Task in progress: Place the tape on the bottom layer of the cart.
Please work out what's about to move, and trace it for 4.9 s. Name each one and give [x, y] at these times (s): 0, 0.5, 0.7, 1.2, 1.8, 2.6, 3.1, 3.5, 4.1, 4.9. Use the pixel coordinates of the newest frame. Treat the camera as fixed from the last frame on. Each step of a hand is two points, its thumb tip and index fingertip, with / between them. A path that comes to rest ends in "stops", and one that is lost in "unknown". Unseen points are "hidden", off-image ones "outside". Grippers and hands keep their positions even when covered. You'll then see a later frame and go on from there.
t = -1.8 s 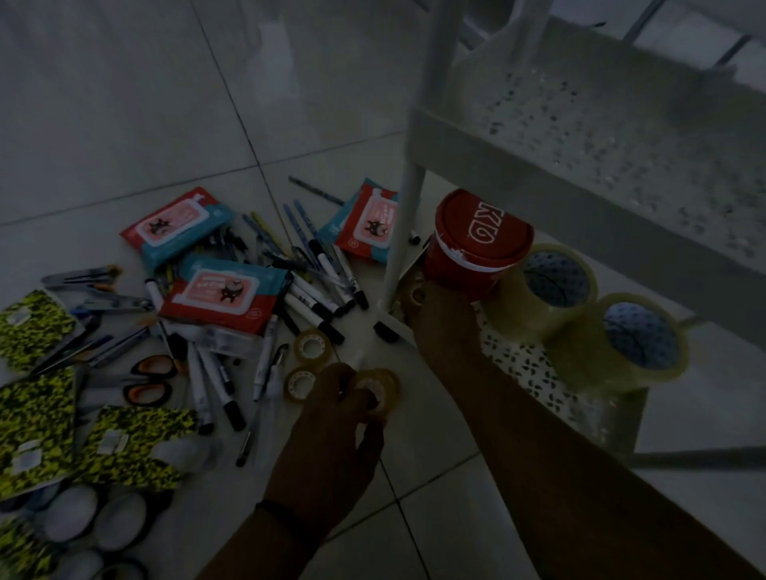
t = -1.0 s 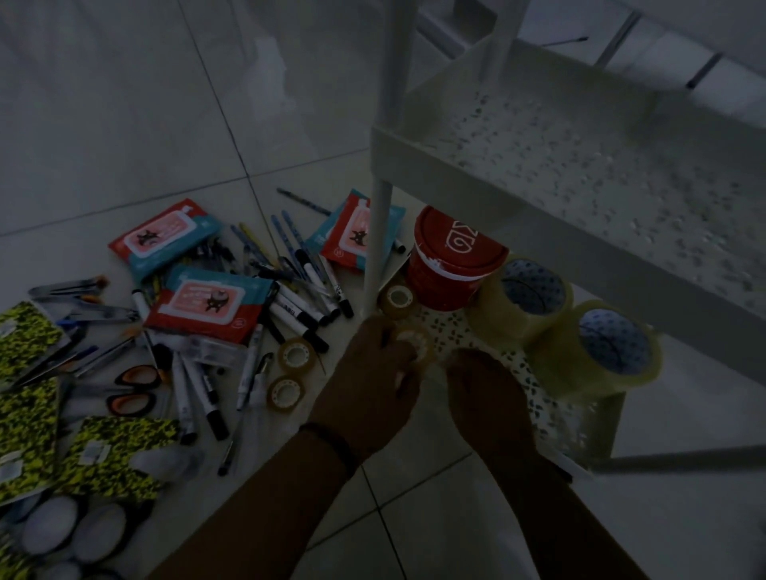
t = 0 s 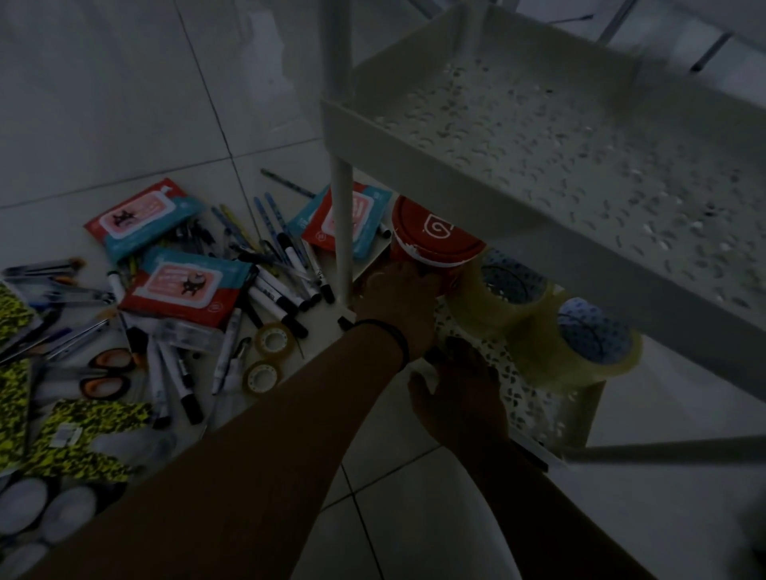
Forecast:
small yellowish tape roll: hidden hidden hidden hidden [334, 383] [340, 378] [343, 379] [344, 379] [358, 372] hidden
small yellowish tape roll: [261, 377] [261, 377] [261, 377] [261, 377] [261, 377] [262, 369] [286, 336] [291, 338] [300, 342] hidden
small yellowish tape roll: [273, 341] [273, 341] [273, 341] [273, 341] [273, 341] [273, 341] [283, 341] [293, 340] [309, 340] hidden
left hand: [432, 320]/[435, 268] [420, 322]/[412, 319] [418, 314]/[415, 306] [420, 316]/[423, 295] [250, 418]/[250, 407] [254, 397]/[251, 389] [275, 346]/[281, 330] [281, 333]/[286, 308] [315, 355]/[300, 310] [451, 326]/[460, 284]
right hand: [412, 370]/[425, 340] [430, 372]/[427, 336] [430, 371]/[427, 336] [432, 372]/[428, 336] [414, 378]/[438, 335] [340, 396]/[342, 374] [343, 426]/[342, 399] [343, 430]/[342, 403] [348, 393]/[353, 387] [464, 375]/[463, 374]

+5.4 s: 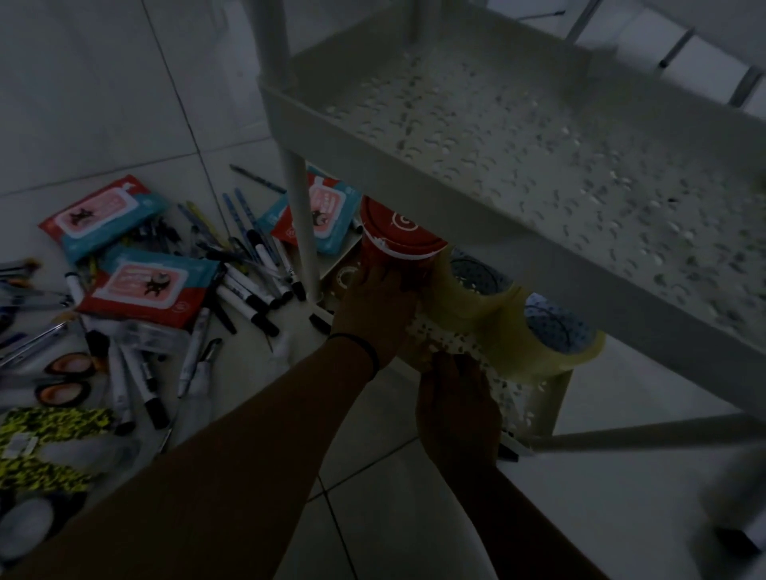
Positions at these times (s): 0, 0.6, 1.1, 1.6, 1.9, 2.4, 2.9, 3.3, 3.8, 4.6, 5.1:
small yellowish tape roll: hidden hidden [429, 350] [404, 346] [395, 343] stops
thin black tape roll: outside outside outside outside outside outside outside outside outside [110, 534] [104, 545]
thin black tape roll: [26, 526] [26, 526] [26, 526] [26, 526] [26, 526] [26, 526] [26, 526] [26, 526] [26, 526] [112, 541] [100, 555]
thin black tape roll: [24, 527] [24, 527] [24, 527] [24, 527] [24, 527] [24, 527] [24, 527] [24, 527] [24, 527] [24, 527] outside
left hand: [409, 305]/[416, 274] [401, 308]/[407, 298] [347, 446]/[350, 427] [349, 547]/[348, 432] [348, 547]/[349, 431] [315, 484]/[305, 421] outside outside outside outside outside
right hand: [431, 370]/[433, 365] [429, 370]/[431, 367] [424, 360]/[425, 353] [410, 356]/[424, 333] [410, 357]/[425, 323] [364, 399]/[374, 372] outside outside outside outside [107, 576]/[108, 553]

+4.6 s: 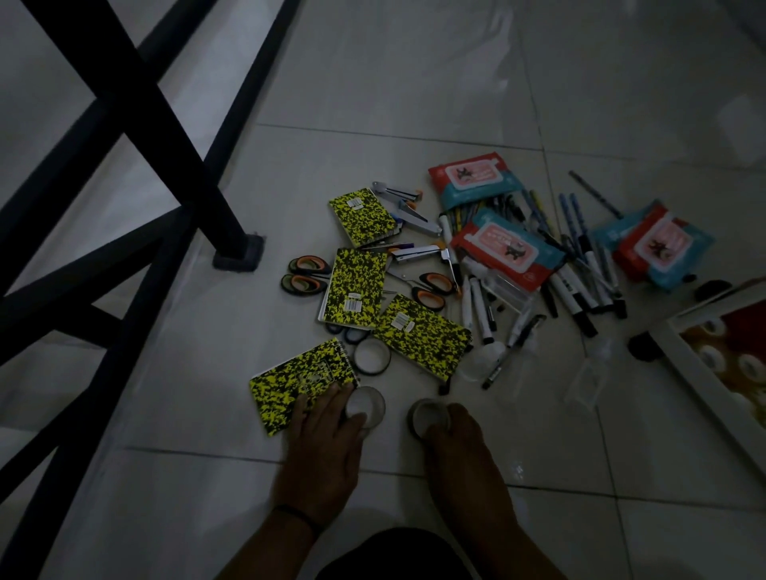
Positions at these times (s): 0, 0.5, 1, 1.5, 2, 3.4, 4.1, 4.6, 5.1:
thin black tape roll: [429, 417] [429, 423] [435, 423] [651, 477] outside outside stops
thin black tape roll: [427, 423] [427, 429] [431, 430] [641, 484] outside outside stops
thin black tape roll: [364, 407] [369, 349] [375, 361] [571, 423] [554, 469] [578, 477] outside outside outside
thin black tape roll: [371, 356] [370, 355] [375, 366] [570, 429] [552, 473] [574, 481] [763, 493] [724, 499] [688, 505]
left hand: [360, 431]/[364, 421] [385, 372]/[369, 365] [391, 378]/[377, 364] [596, 454]/[580, 426] [569, 500]/[559, 468] [601, 519]/[580, 475] outside unknown
right hand: [436, 472]/[434, 462] [438, 448]/[430, 431] [440, 442]/[437, 430] [629, 505]/[638, 504] outside outside outside outside outside

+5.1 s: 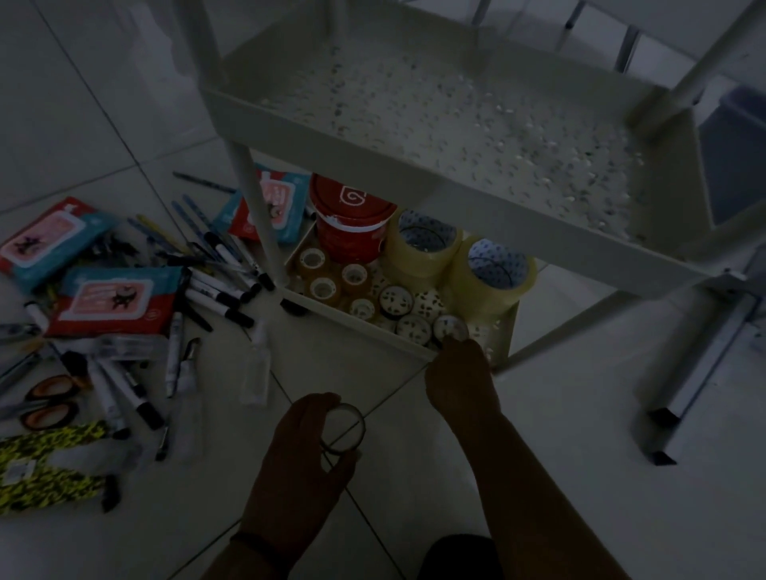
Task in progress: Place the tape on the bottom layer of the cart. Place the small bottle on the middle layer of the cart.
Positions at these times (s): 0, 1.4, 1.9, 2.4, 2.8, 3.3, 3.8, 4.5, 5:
thin black tape roll: [341, 429] hidden hidden [483, 349] stops
small clear spray bottle: [186, 419] [186, 419] [186, 419] [186, 419] [186, 419] [186, 419] [186, 419] [186, 419] [203, 401]
left hand: [358, 453]/[337, 394] [395, 495]/[373, 396] [393, 494]/[372, 396] [391, 495]/[373, 396] [391, 496]/[372, 396] [392, 495]/[375, 396] [383, 491]/[373, 398] [187, 477]/[182, 489] [215, 416]/[179, 381]

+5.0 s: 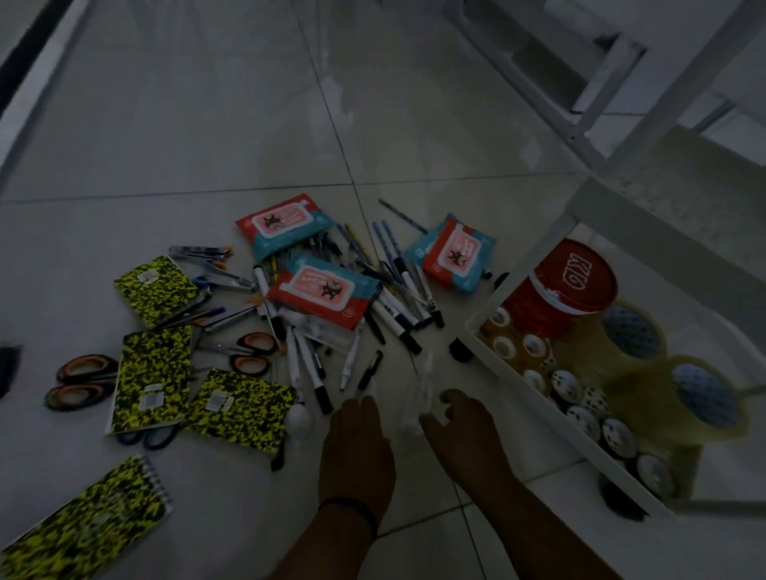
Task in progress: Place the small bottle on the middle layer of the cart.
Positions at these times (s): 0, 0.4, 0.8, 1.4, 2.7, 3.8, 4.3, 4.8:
small clear spray bottle: [419, 396] [420, 391] [550, 428] outside outside [691, 140] [673, 138] [683, 133]
small clear spray bottle: [372, 407] [383, 437] [437, 410] outside outside [666, 141] [657, 143] [662, 135]
small clear spray bottle: [298, 422] [298, 422] [298, 422] hidden hidden [312, 374] [298, 410] [301, 403]
left hand: [383, 426]/[361, 380] [395, 455]/[371, 404] [471, 438]/[481, 397] unknown
right hand: [421, 408]/[440, 388] [410, 415]/[423, 406] [520, 471]/[543, 413] outside outside [691, 173]/[666, 162] [668, 159]/[679, 105] [659, 170]/[697, 108]

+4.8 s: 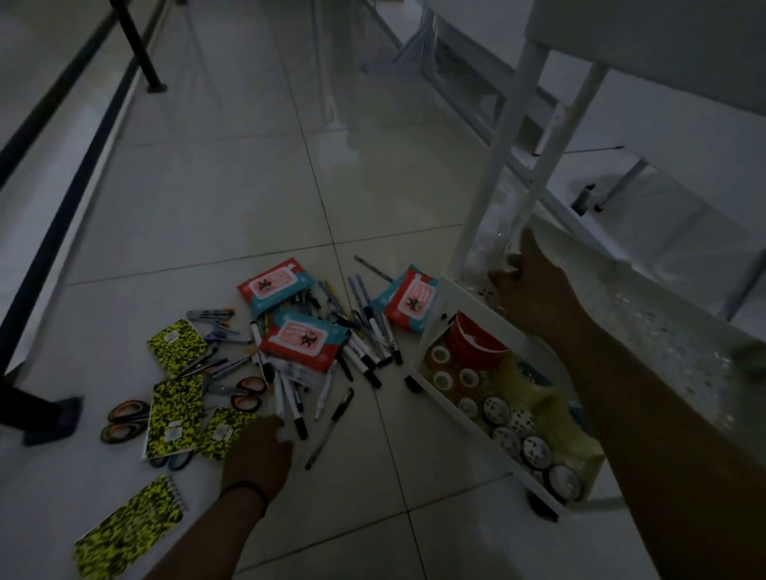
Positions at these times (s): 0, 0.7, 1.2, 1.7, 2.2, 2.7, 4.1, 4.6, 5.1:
small clear spray bottle: [505, 239] hidden hidden [502, 222] stops
small clear spray bottle: [283, 432] [348, 399] [365, 388] [387, 405] [723, 300] [543, 233] [585, 230] [554, 207] [550, 205]
small clear spray bottle: [302, 375] [302, 375] [287, 366] [309, 359] [398, 327] [401, 344] [496, 241] stops
left hand: [286, 436]/[285, 423] [312, 366]/[320, 370] [315, 356]/[303, 378] [330, 369]/[323, 373] [423, 343]/[419, 329] [428, 358]/[414, 325] [533, 331]/[497, 332] [538, 312]/[503, 297] [533, 307]/[514, 269]
right hand: [491, 265]/[518, 219] [331, 416]/[340, 387] [358, 415]/[363, 376] [369, 430]/[383, 382] [586, 315]/[629, 274] [519, 248]/[537, 214] [547, 251]/[556, 228] [529, 241]/[527, 221] [511, 259]/[540, 222]

